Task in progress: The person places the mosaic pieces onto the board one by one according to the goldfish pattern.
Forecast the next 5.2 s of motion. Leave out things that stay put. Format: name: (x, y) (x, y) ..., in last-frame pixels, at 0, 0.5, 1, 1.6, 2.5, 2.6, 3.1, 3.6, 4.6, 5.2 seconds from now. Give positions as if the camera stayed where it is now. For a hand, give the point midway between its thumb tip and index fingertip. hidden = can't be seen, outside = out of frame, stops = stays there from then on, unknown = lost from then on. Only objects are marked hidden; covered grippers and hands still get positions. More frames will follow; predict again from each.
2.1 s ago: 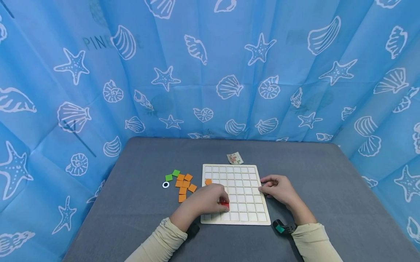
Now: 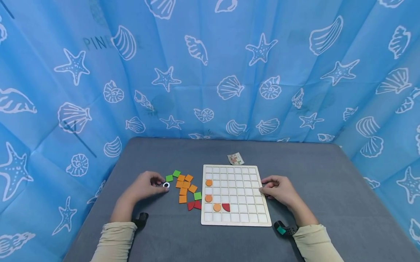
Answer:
black and white eye tile: (166, 186) (167, 186) (167, 186) (186, 183) (223, 197) stops
left hand: (170, 187) (170, 188) (171, 188) (191, 185) (228, 200) (229, 201) (228, 199) (229, 200) (188, 174) (184, 177)

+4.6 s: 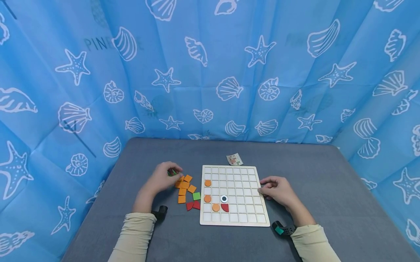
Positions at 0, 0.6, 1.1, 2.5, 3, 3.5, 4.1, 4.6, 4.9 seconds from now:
orange square tile: (181, 179) (181, 179) (180, 178) (182, 175) (202, 178) (224, 185) (223, 190) stops
left hand: (187, 174) (183, 178) (183, 178) (186, 177) (207, 180) (228, 187) (228, 191) stops

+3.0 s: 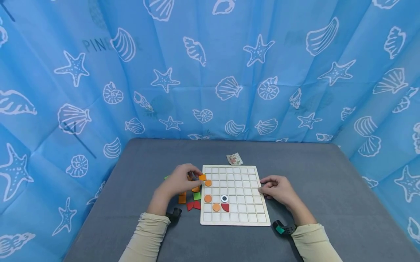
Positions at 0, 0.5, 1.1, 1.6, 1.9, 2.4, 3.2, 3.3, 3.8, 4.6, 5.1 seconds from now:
orange square tile: (202, 178) (224, 185) (223, 189) stops
left hand: (207, 180) (228, 187) (228, 191) (229, 191) (229, 190) (224, 182) (204, 189) (204, 193) (198, 204) (196, 207) (195, 207)

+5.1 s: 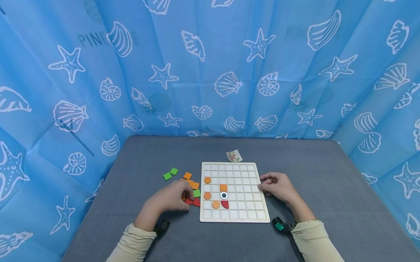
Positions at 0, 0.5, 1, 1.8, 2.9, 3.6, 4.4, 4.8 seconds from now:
red quarter-circle tile: (189, 202) (190, 198) (195, 200) (196, 199) (196, 200) (205, 187) (224, 182) (223, 181)
left hand: (194, 204) (197, 201) (201, 201) (199, 202) (201, 203) (211, 189) (227, 183) (227, 183)

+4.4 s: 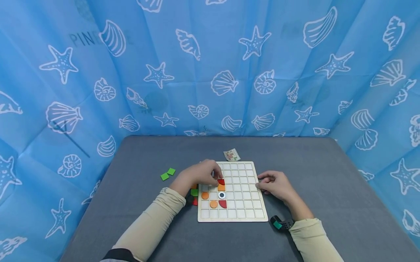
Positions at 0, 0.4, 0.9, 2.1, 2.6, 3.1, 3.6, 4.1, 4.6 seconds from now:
left hand: (224, 182) (225, 182) (223, 182) (222, 178) (197, 174) (184, 180) (182, 183) (183, 183) (182, 179)

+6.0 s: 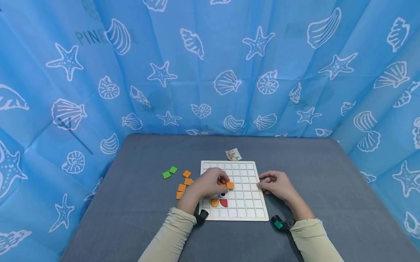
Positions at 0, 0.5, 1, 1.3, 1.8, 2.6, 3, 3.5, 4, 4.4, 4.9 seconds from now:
left hand: (234, 187) (234, 187) (233, 186) (232, 184) (206, 175) (182, 182) (183, 185) (185, 187) (186, 188) (186, 189) (184, 185)

